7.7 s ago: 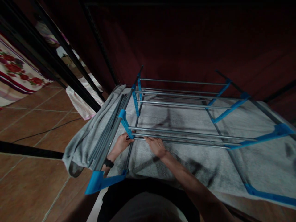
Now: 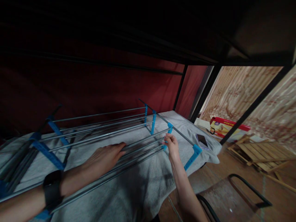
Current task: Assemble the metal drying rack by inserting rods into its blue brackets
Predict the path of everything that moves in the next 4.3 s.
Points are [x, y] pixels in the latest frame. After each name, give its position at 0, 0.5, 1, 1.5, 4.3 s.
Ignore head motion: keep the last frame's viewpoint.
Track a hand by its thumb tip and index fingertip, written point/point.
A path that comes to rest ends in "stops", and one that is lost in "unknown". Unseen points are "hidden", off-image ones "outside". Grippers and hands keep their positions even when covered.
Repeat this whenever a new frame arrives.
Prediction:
grey metal rod: [121, 149] [121, 148] [119, 149] [118, 148] [114, 154]
left hand: [123, 152]/[126, 148] [131, 148]/[134, 148] [132, 146]/[134, 146] [132, 144]/[134, 145] outside/[14, 190]
right hand: [166, 137]/[167, 135] [170, 136]/[169, 129] [170, 136]/[170, 130] [171, 136]/[169, 130] outside

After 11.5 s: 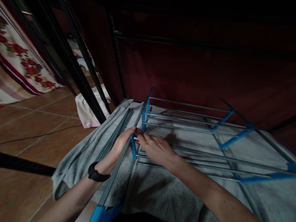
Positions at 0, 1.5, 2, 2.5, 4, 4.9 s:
left hand: [136, 128]/[141, 133] [133, 142]/[139, 147] [137, 142]/[141, 149] [135, 139]/[136, 149] unknown
right hand: [140, 143]/[138, 136] [158, 162]/[154, 158] [157, 159]/[154, 156] [160, 155]/[155, 152] [168, 123]/[164, 118] [161, 116]/[158, 115]

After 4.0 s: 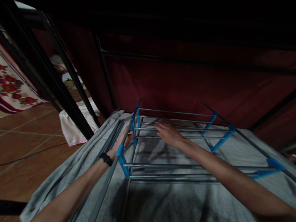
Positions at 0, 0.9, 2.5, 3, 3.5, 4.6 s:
metal drying rack with blue brackets: [185, 151] [182, 147] [181, 149] [180, 150] [178, 148] [178, 147]
right hand: [158, 133]/[154, 128] [151, 126]/[149, 125] [149, 127]/[147, 123] [154, 142]/[151, 137] [148, 138]/[145, 139] [143, 134]/[143, 133]

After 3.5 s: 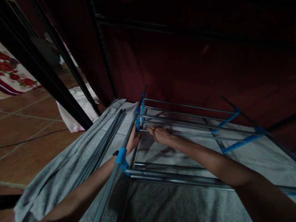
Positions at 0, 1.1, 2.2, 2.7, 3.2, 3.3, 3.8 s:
right hand: [152, 133]/[148, 134] [147, 129]/[146, 128] [148, 128]/[148, 130] [147, 128]/[146, 130] [149, 130]/[146, 125] [155, 137]/[150, 130] [177, 165]/[171, 158]

